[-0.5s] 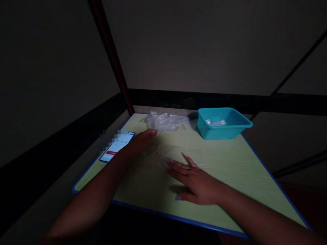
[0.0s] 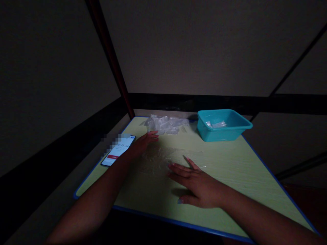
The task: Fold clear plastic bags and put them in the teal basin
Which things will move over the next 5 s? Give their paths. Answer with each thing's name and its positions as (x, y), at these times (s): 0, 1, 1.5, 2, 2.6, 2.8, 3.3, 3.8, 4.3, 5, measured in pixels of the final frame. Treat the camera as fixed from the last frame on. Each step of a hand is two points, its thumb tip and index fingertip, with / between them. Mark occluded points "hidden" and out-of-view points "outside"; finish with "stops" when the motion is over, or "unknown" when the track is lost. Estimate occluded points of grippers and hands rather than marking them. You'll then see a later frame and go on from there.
clear plastic bag: (169, 162) (167, 162) (167, 162) (169, 162) (164, 164) (163, 163) (159, 171) (159, 171) (162, 172) (159, 173)
left hand: (149, 131)/(157, 132) (153, 134)/(157, 138) (152, 133)/(158, 137) (157, 144)/(161, 145) (143, 187)/(148, 182) (153, 194)/(159, 181) (143, 192)/(149, 184) (138, 183)/(141, 182) (148, 185)/(162, 175) (137, 168)/(141, 160)
right hand: (179, 205)/(167, 174) (180, 211)/(167, 187) (176, 206)/(168, 184) (177, 199)/(171, 187) (178, 194)/(169, 182) (178, 194)/(168, 183) (177, 204)/(170, 192) (180, 182)/(179, 185) (181, 188)/(181, 191) (181, 180)/(184, 185)

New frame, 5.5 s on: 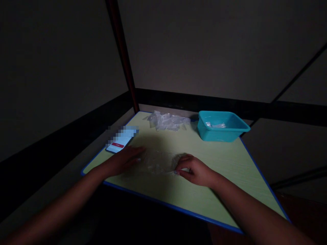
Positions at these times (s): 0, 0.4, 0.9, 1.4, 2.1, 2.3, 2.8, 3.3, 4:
left hand: (137, 160)/(145, 149) (144, 154)/(148, 141) (139, 164)/(147, 150) (149, 181)/(159, 170) (131, 172)/(139, 169) (135, 166)/(139, 164) (139, 155)/(140, 159) (140, 153)/(140, 156) (143, 152)/(139, 154)
right hand: (175, 173)/(176, 178) (175, 176)/(175, 178) (175, 176)/(175, 179) (176, 174)/(179, 178) (176, 170)/(178, 175) (177, 169)/(178, 172) (179, 160)/(183, 167) (179, 161)/(182, 168) (179, 159)/(178, 160)

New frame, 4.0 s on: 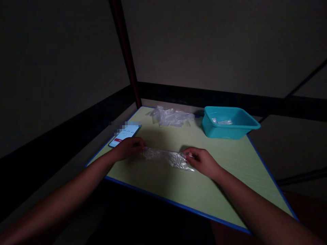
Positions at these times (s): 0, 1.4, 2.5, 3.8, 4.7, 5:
clear plastic bag: (165, 157) (170, 158) (170, 159) (157, 157) stops
left hand: (146, 148)/(142, 149) (165, 176)/(172, 156) (169, 176)/(173, 156) (132, 161)/(129, 163) (132, 162)/(129, 161) (133, 155)/(132, 156)
right hand: (184, 156)/(182, 157) (190, 155)/(184, 150) (175, 173)/(174, 153) stops

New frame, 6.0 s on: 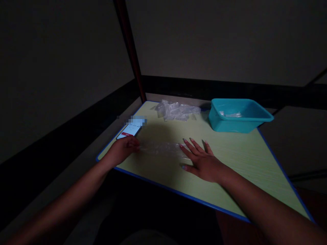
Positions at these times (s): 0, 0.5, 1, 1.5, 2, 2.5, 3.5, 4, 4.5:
clear plastic bag: (165, 150) (163, 149) (165, 148) (171, 151) (172, 151) (168, 150) (166, 148) stops
left hand: (139, 148)/(138, 146) (185, 194)/(184, 160) (212, 171)/(201, 146) (179, 160)/(175, 144) (175, 159)/(170, 140) (161, 147)/(159, 142) (149, 136)/(150, 133) (150, 142)/(152, 138) (149, 147)/(149, 143)
right hand: (182, 167)/(180, 146) (183, 167)/(180, 146) (190, 168)/(181, 149) (182, 167)/(180, 146) stops

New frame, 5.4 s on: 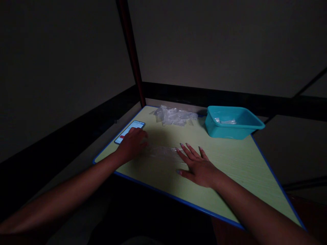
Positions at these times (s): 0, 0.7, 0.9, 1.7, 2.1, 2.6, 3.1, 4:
left hand: (146, 143)/(147, 139) (149, 147)/(148, 146) (148, 146)/(148, 146) (148, 146)/(147, 146) (151, 148)/(150, 147) (145, 143)/(145, 144) (181, 170)/(180, 149) (161, 156)/(156, 141)

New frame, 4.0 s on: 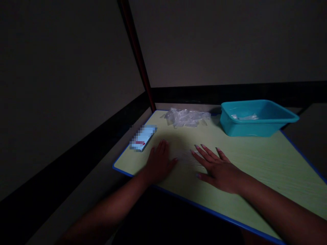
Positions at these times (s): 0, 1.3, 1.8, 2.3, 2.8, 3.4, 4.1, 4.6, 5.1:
clear plastic bag: (180, 156) (179, 154) (178, 154) (182, 155) (180, 154) (179, 152) (189, 155) (186, 153) (185, 150)
left hand: (176, 159)/(169, 144) (173, 161)/(169, 145) (216, 181)/(204, 155) (177, 163)/(173, 148) (165, 157)/(159, 143) (201, 163)/(195, 149) (190, 162)/(187, 147) (175, 154)/(172, 143) (173, 151)/(171, 139)
right hand: (197, 174)/(192, 153) (196, 176)/(192, 153) (204, 176)/(194, 154) (195, 174)/(194, 150) (195, 172)/(194, 148) (198, 167)/(194, 147) (196, 170)/(195, 148) (196, 172)/(195, 148) (198, 169)/(197, 147)

